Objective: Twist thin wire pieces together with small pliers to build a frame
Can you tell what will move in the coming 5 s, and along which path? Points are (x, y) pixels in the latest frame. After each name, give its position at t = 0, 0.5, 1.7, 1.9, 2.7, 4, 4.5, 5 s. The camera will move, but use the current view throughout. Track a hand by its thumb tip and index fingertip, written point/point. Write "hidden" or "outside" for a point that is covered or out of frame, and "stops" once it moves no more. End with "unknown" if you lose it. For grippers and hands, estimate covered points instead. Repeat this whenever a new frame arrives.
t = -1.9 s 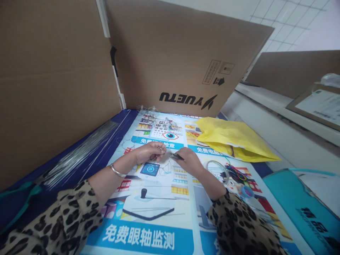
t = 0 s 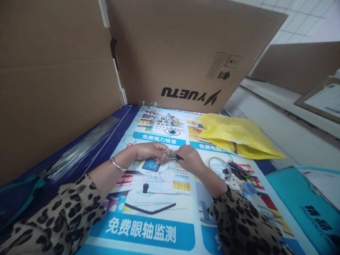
small pliers with yellow handles: (177, 157) (178, 157) (176, 158) (176, 158) (176, 158) (180, 149) (183, 145) (178, 144)
thin bent wire piece: (169, 157) (170, 157) (168, 159) (168, 159) (170, 158) (169, 152) (162, 149) (149, 142)
left hand: (167, 158)/(169, 158) (167, 157)/(168, 158) (166, 161)/(166, 161) (166, 162)/(167, 162) (166, 162)/(167, 161) (165, 157)/(167, 155) (160, 145)/(163, 146) (150, 138)/(153, 140)
right hand: (178, 157)/(175, 156) (178, 156)/(175, 155) (177, 157)/(175, 157) (176, 157)/(176, 158) (179, 158)/(178, 158) (177, 152)/(182, 151) (178, 147)/(181, 144) (177, 148)/(178, 141)

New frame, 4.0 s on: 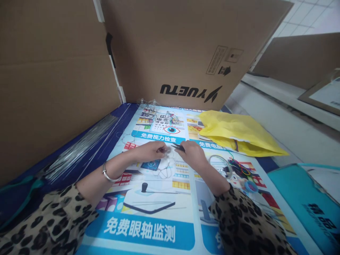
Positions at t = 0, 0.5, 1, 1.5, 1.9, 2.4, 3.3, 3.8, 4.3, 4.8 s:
small pliers with yellow handles: (180, 147) (183, 143) (177, 142) (177, 145) (178, 146) (178, 147) (178, 147) (180, 149) (179, 149) (181, 133)
thin bent wire piece: (168, 151) (161, 148) (148, 141) (126, 139) (130, 142) (128, 140) stops
thin bent wire piece: hidden hidden hidden hidden hidden hidden (163, 166) (166, 156) (168, 153) (174, 135)
left hand: (164, 156)/(166, 154) (159, 144)/(162, 144) (148, 137)/(152, 138) (122, 136)/(124, 139) (127, 143)/(128, 144) (146, 177)/(143, 175) (149, 176)/(150, 178) (152, 160)/(155, 161) (159, 155)/(159, 155) (170, 135)/(171, 135)
right hand: (177, 150)/(182, 149) (178, 146)/(181, 143) (176, 146)/(177, 140) (176, 149)/(177, 143) (175, 149)/(177, 144) (175, 149)/(176, 144) (176, 149)/(177, 146) (173, 152)/(176, 155) (175, 154)/(176, 157) (178, 139)/(178, 140)

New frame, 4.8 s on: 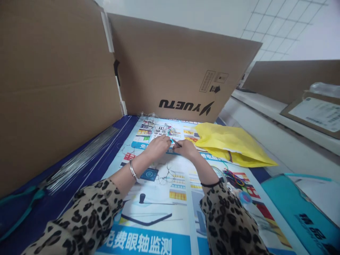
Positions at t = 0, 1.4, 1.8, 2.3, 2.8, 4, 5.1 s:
right hand: (175, 150)/(175, 151) (175, 145)/(175, 146) (174, 145)/(175, 146) (175, 145)/(174, 145) (174, 143)/(174, 142) stops

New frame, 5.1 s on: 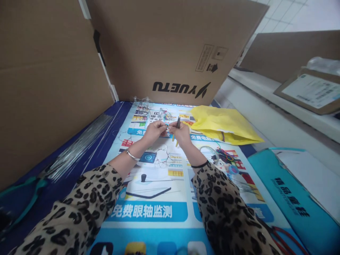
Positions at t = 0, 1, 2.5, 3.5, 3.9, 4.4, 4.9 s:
small pliers with yellow handles: (177, 127) (183, 128) (179, 130) (172, 133) (170, 133) stops
thin bent wire piece: (168, 128) (167, 131) (170, 132) (164, 133) (164, 134) stops
left hand: (168, 127)/(166, 128) (160, 128)/(158, 130) (170, 128)/(172, 129) (162, 122)/(161, 127) stops
right hand: (169, 126)/(170, 126) (176, 121)/(176, 129) (171, 131)/(172, 134) (174, 133)/(177, 133) stops

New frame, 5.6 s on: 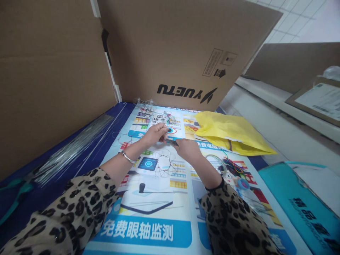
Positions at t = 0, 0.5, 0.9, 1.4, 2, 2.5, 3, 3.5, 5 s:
left hand: (169, 129)/(167, 133) (172, 131)/(169, 135) (167, 129)/(166, 132) (166, 132)/(166, 136) (169, 134)/(168, 138) (169, 134)/(168, 138) (169, 134)/(168, 138) (169, 134)/(168, 137) (167, 136)/(169, 136)
right hand: (173, 145)/(177, 146) (173, 148)/(177, 153) (176, 144)/(181, 146) (179, 140)/(179, 142) (178, 139)/(179, 142) (178, 139)/(179, 143) (177, 140)/(178, 143) (177, 143)/(177, 143) (173, 149)/(176, 150)

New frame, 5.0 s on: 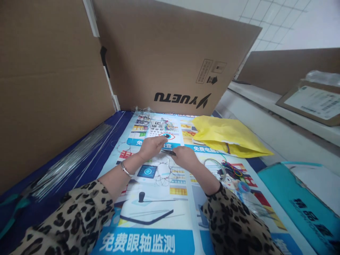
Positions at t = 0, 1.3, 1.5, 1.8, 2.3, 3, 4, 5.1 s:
small pliers with yellow handles: (170, 152) (179, 145) (178, 145) (177, 146) (176, 145) (176, 147) (175, 150) (174, 152)
thin bent wire piece: (164, 151) (167, 155) (167, 163) (167, 165) (165, 163) (164, 162) (161, 163) (161, 160)
left hand: (165, 143)/(167, 143) (167, 149)/(165, 147) (166, 158)/(164, 155) (166, 160)/(163, 157) (164, 156)/(161, 157) (161, 158)/(161, 155) (159, 158)/(156, 159) (159, 154)/(153, 155)
right hand: (172, 155)/(175, 156) (177, 146)/(180, 150) (177, 146)/(180, 150) (176, 148)/(179, 149) (176, 147)/(179, 150) (176, 147)/(178, 151) (173, 151)/(176, 153) (176, 154)/(176, 153)

